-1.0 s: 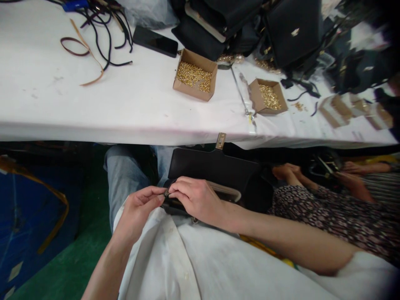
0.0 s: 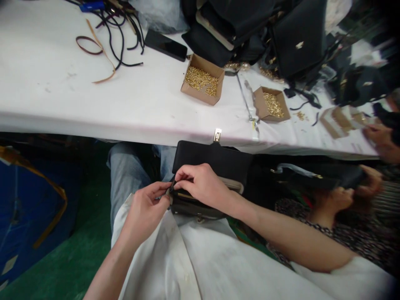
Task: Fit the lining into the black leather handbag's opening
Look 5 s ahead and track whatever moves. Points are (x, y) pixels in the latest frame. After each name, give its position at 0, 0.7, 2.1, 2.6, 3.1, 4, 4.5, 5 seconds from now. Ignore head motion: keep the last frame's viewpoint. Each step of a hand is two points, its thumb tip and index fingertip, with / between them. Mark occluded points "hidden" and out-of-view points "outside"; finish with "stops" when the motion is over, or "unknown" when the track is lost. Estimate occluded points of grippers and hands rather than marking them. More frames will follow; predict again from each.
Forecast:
black leather handbag with beige lining: (211, 175) (209, 176) (207, 179) (207, 179) (205, 181) (198, 177) (195, 175) (198, 176)
right hand: (177, 184)/(176, 183) (180, 197)/(176, 193) (176, 194)/(164, 185) (179, 189)/(169, 179) (179, 187)/(170, 181) (181, 186)/(172, 182) (180, 185)/(172, 183) (179, 183)/(170, 180)

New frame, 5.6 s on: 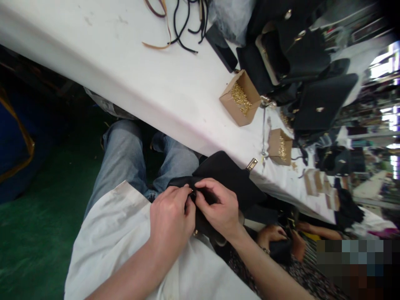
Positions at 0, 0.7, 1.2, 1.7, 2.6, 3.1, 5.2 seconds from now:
left hand: (187, 198)/(194, 191) (187, 201)/(194, 201) (192, 202)/(197, 202) (184, 210)/(192, 210) (179, 204)/(186, 211) (178, 198)/(184, 198) unknown
right hand: (200, 192)/(197, 187) (203, 195)/(198, 190) (204, 198)/(201, 194) (200, 205)/(199, 207) (193, 211)/(190, 203) (193, 204)/(191, 193) unknown

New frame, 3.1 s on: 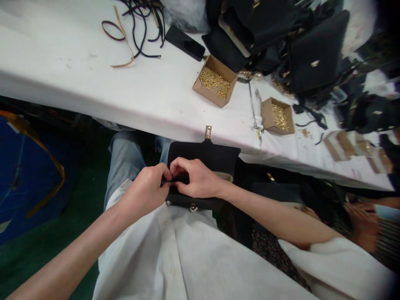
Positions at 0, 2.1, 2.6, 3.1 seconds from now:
black leather handbag with beige lining: (202, 172) hidden hidden (199, 165)

